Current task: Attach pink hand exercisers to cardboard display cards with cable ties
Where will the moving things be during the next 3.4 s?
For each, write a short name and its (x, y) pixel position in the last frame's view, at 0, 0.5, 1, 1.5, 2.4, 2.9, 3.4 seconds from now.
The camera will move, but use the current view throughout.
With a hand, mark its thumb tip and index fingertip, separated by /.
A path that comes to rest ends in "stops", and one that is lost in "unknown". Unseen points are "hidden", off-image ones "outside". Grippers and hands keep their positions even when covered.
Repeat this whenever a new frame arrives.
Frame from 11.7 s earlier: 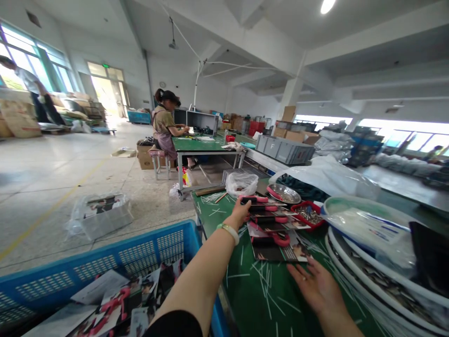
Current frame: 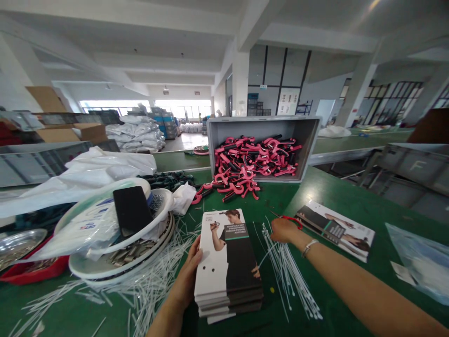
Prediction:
single display card: (227, 249) (227, 249) (222, 245) (225, 267) (232, 267) (232, 271) (213, 275)
white cable tie: hidden (279, 210) (280, 210) (251, 294) (254, 304) hidden hidden
right hand: (269, 231)/(272, 228) (276, 217)/(278, 223) (276, 216)/(279, 217) (246, 299)/(252, 298) (240, 291)/(250, 298) (251, 242)/(253, 246) (215, 255)/(208, 261)

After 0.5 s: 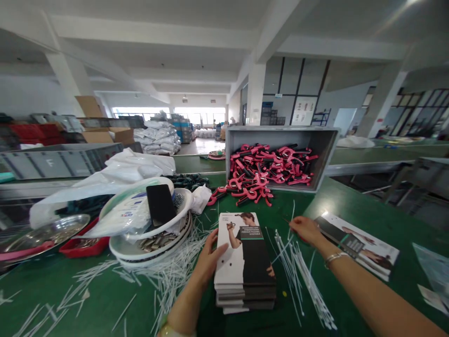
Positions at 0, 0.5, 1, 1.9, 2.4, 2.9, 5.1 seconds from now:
single display card: (243, 248) (238, 243) (244, 260) (251, 259) (250, 263) (233, 265) (242, 255)
white cable tie: (292, 217) (294, 216) (267, 286) (271, 292) hidden hidden (230, 247)
left hand: (226, 244)/(219, 230) (224, 235)/(216, 234) (237, 257)/(230, 247) (239, 272)/(233, 239) (235, 271)/(237, 260) (224, 263)/(230, 264) (229, 259)/(230, 251)
right hand: (288, 224)/(290, 230) (290, 221)/(292, 222) (263, 287)/(268, 290) (259, 277)/(267, 287) (268, 240)/(269, 245) (235, 248)/(229, 252) (274, 221)/(267, 210)

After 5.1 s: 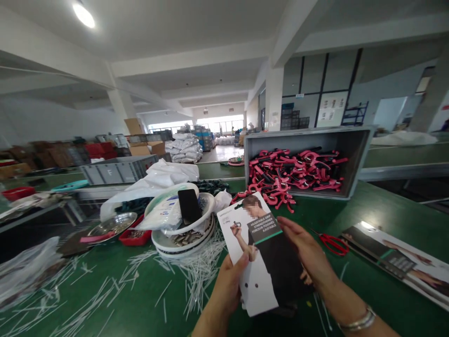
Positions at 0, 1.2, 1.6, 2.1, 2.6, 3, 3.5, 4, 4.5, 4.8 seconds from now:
single display card: (261, 253) (262, 258) (262, 258) (262, 257) (257, 256) (253, 254) (252, 250) (260, 255) (264, 255) (269, 244)
white cable tie: (250, 245) (261, 239) hidden hidden hidden hidden hidden (264, 229) stops
white cable tie: hidden hidden hidden hidden (286, 247) (275, 250) (269, 256) (279, 272) (279, 265) (280, 261)
right hand: (292, 223)/(285, 213) (262, 231)/(259, 230) (313, 250)/(304, 247) (314, 253)/(312, 258) (284, 240)/(288, 244) (269, 254)/(267, 253) (257, 259)/(251, 263) (263, 268)/(259, 272) (271, 291)/(265, 270) (283, 274)/(276, 256)

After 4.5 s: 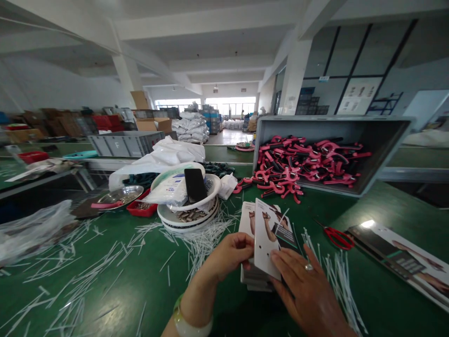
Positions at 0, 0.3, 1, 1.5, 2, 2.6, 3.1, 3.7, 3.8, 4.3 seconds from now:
single display card: (272, 242) (279, 232) (293, 229) (274, 232) (267, 239) (273, 242) (276, 241) (271, 235) (271, 236) (273, 242)
white cable tie: (289, 253) (290, 249) (294, 240) (260, 239) (236, 239) stops
pink and black hand exerciser: hidden hidden hidden hidden hidden hidden hidden (278, 187) (284, 187) (280, 211)
left hand: (261, 252)/(259, 250) (266, 239)/(268, 238) (294, 231)/(289, 238) (266, 225)/(263, 222) (248, 237)/(249, 239) (255, 251)/(255, 234) (256, 252)/(258, 234) (252, 255)/(255, 241) stops
right hand: (276, 276)/(271, 255) (292, 262)/(286, 244) (309, 251)/(307, 238) (289, 263)/(283, 247) (264, 264)/(258, 253) (307, 235)/(305, 233) (305, 225)/(304, 224) (279, 194)/(275, 190) (286, 191)/(284, 187) (291, 219)/(284, 206)

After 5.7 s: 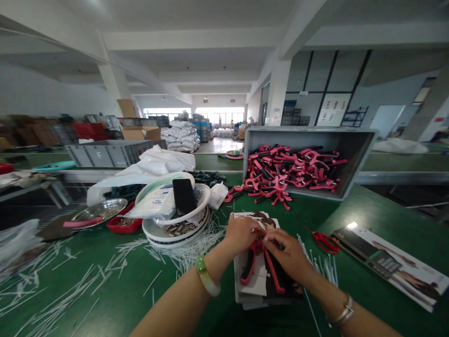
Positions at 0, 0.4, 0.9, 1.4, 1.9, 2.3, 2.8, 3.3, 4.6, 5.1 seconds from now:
pink and black hand exerciser: (261, 260) (258, 261) (257, 261) (257, 260) (258, 260) (258, 261) (258, 262) (262, 263) (257, 248) (251, 248)
left hand: (261, 231)/(265, 231) (260, 235)/(266, 236) (260, 237)/(266, 238) (260, 237)/(264, 239) (260, 238)/(264, 239) (258, 242)/(266, 240) (262, 235)/(265, 236) (261, 234)/(266, 237) (258, 235)/(253, 229) (237, 256)/(237, 256)
right hand: (265, 241)/(262, 246) (263, 241)/(262, 250) (262, 241)/(262, 251) (262, 243)/(263, 251) (262, 242)/(263, 251) (262, 239)/(264, 249) (264, 240)/(262, 243) (258, 240)/(256, 242) (267, 258)/(261, 263) (254, 260)/(253, 263)

